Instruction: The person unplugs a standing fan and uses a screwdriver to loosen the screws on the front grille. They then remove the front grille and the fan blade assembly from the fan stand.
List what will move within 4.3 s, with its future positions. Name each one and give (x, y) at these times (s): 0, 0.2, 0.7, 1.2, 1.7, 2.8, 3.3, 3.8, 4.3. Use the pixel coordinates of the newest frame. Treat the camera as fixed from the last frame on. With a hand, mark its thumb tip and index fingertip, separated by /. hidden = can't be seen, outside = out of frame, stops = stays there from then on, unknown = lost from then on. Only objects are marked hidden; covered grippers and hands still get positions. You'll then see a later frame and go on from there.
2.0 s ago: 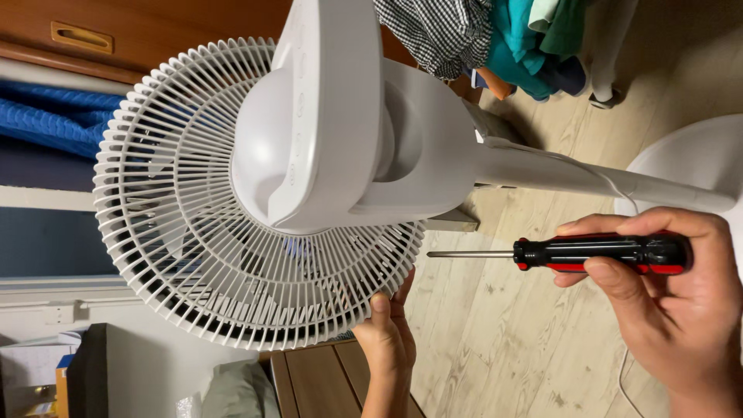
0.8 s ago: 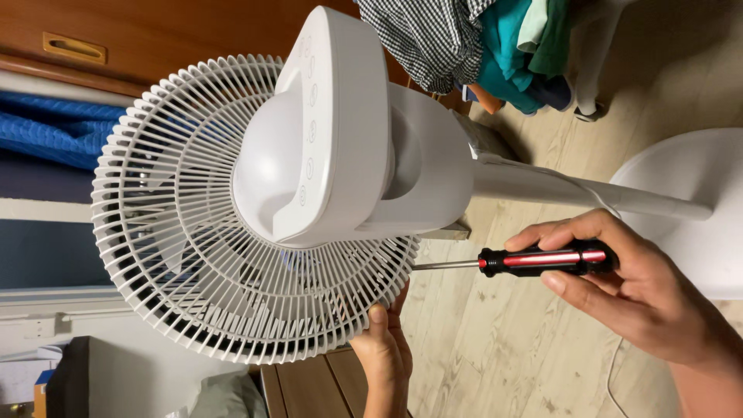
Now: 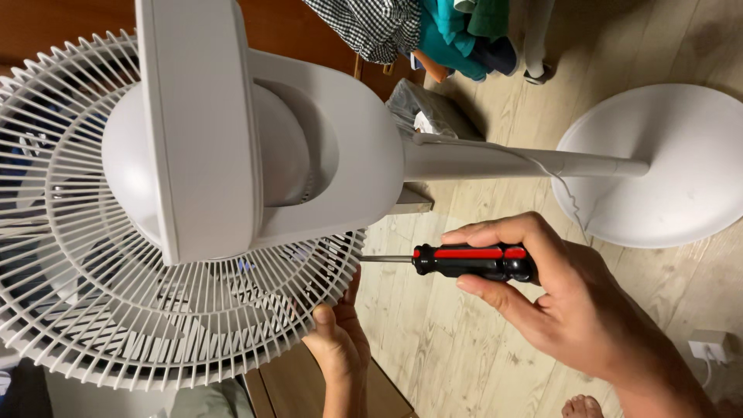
red and black screwdriver: (449, 260) (448, 254) (454, 259) (443, 282) (431, 294) (412, 275) (419, 275) (413, 272) (416, 260)
left hand: (321, 308)/(300, 266) (325, 307)/(305, 267) (350, 297)/(328, 269) (364, 295)/(341, 270) (376, 290)/(351, 265) (356, 299)/(347, 268) (360, 293)/(351, 268) (361, 289)/(345, 260) (367, 288)/(357, 264)
right hand: (469, 286)/(476, 248) (470, 274)/(473, 234) (484, 253)/(494, 253) (473, 297)/(479, 274) (442, 300)/(460, 293) (424, 308)/(433, 261) (432, 308)/(447, 264) (428, 295)/(441, 276) (433, 284)/(439, 248)

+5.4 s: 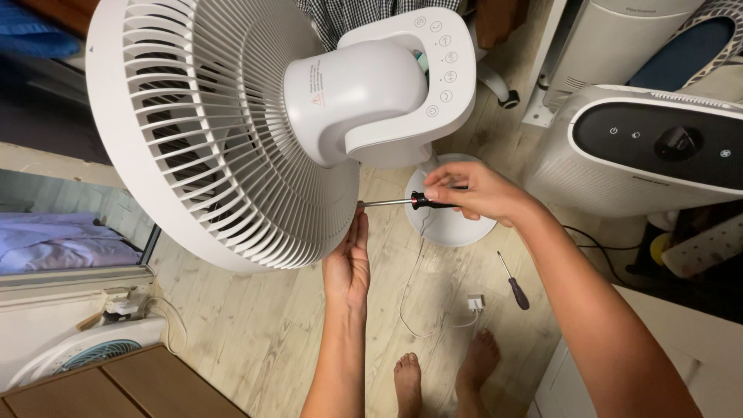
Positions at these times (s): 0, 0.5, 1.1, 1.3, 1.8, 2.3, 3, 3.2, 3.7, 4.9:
left hand: (343, 224)/(347, 209) (348, 223)/(346, 212) (343, 225)/(347, 216) (343, 225)/(346, 216) (348, 224)/(351, 216) (352, 231)/(331, 213) (352, 225)/(323, 209) (352, 226)/(321, 210) stops
right hand: (432, 195)/(432, 196) (425, 207)/(428, 199) (419, 210)/(429, 215) (420, 219)/(417, 200) (427, 215)/(423, 198) (428, 215)/(424, 197) (422, 199)/(431, 200) (422, 211)/(415, 187) (420, 200)/(422, 192) (428, 214)/(424, 190)

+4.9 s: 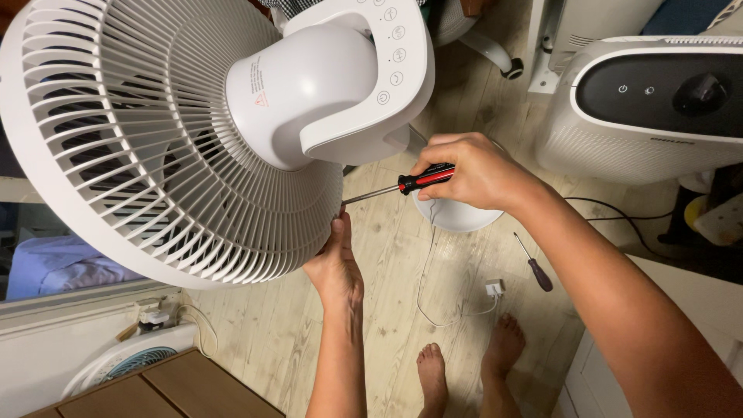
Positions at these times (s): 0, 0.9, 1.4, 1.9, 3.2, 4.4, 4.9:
red and black screwdriver: (406, 185) (423, 185) (427, 184) (438, 182) (410, 173) (409, 187) (413, 187)
left hand: (339, 222)/(311, 207) (323, 219)/(286, 209) (321, 217)/(285, 206) (339, 207)/(295, 197) (334, 196)/(294, 190) (331, 199)/(290, 193) (327, 202)/(285, 197)
right hand: (423, 202)/(417, 177) (432, 198)/(431, 176) (439, 197)/(439, 174) (446, 192)/(448, 172) (421, 181)/(439, 189) (422, 202)/(418, 190) (430, 203)/(421, 185)

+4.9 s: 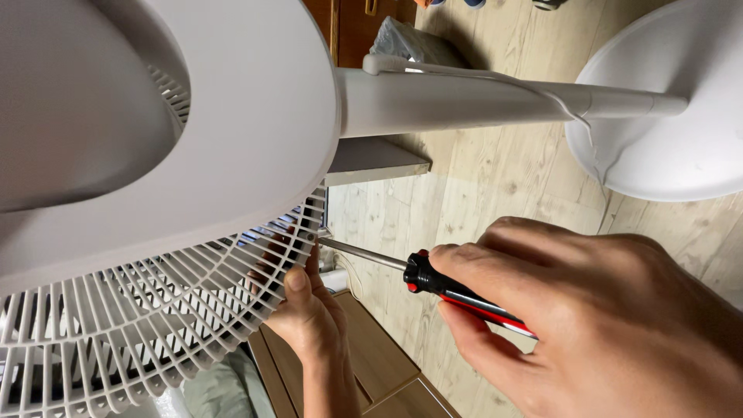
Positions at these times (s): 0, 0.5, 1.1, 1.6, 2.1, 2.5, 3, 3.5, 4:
red and black screwdriver: (424, 272) (408, 267) (383, 254) (390, 274) (379, 287) (393, 279) (381, 281) (382, 277) (383, 288)
left hand: (291, 273)/(257, 244) (298, 276)/(261, 244) (331, 264)/(297, 252) (342, 266)/(319, 254) (333, 270)/(311, 260) stops
right hand: (460, 313)/(445, 265) (440, 304)/(421, 260) (460, 268)/(399, 247) (397, 303)/(401, 257) (389, 298)/(431, 305) (394, 299)/(450, 301) (395, 305)/(401, 275) (385, 308)/(392, 270) (379, 325)/(408, 276)

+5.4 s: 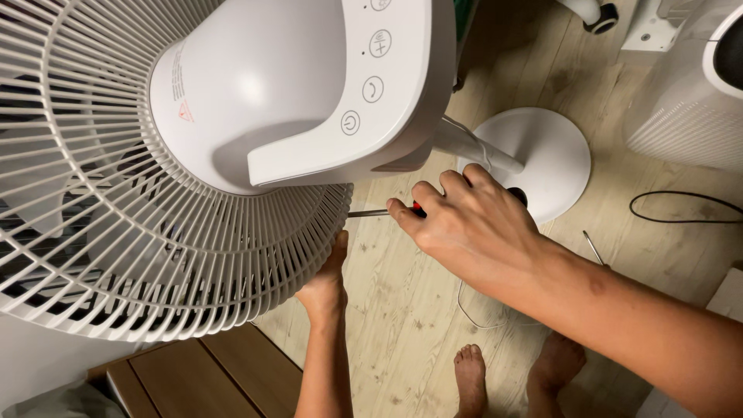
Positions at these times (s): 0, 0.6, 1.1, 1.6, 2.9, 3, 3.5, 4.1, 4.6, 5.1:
red and black screwdriver: (418, 210) (429, 218) (433, 238) (434, 243) (437, 206) (437, 207) (432, 205) (426, 189) (415, 201) (428, 181)
left hand: (345, 236)/(320, 223) (344, 232)/(319, 222) (302, 205)/(257, 191) (301, 192)/(245, 173) (298, 216)/(274, 202) (299, 217)/(271, 200) (294, 220)/(273, 206) (293, 224)/(268, 213) (296, 230)/(271, 219) (302, 229)/(274, 219)
right hand: (442, 221)/(399, 198) (472, 219)/(409, 207) (436, 251)/(417, 209) (445, 263)/(435, 219) (452, 225)/(452, 191) (452, 226)/(452, 191) (457, 229)/(447, 194) (461, 217)/(439, 176) (444, 230)/(436, 183) (433, 200)/(438, 155)

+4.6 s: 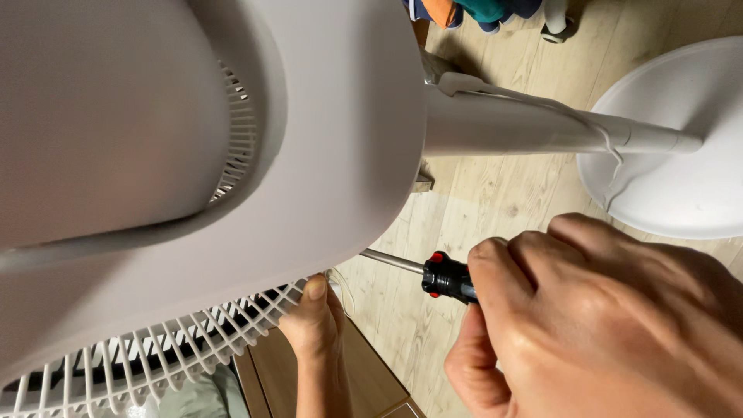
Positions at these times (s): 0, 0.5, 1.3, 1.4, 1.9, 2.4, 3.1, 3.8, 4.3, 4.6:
red and black screwdriver: (445, 275) (446, 280) (439, 288) (452, 280) (460, 293) (449, 294) (434, 346) (470, 324) (471, 333) (492, 336)
left hand: (313, 283)/(296, 260) (320, 282)/(298, 262) (341, 284)/(317, 263) (339, 288)/(314, 265) (363, 291)/(339, 271) (370, 290)/(346, 272) (372, 294)/(344, 277) (378, 297)/(348, 279) (380, 301)/(352, 283) (381, 300)/(356, 288)
right hand: (485, 326)/(480, 247) (454, 313)/(465, 238) (467, 327)/(467, 249) (473, 316)/(502, 237) (492, 327)/(489, 283) (470, 295)/(504, 302) (450, 376)/(453, 339) (496, 362)/(504, 317) (485, 366)/(495, 327) (515, 369)/(507, 329)

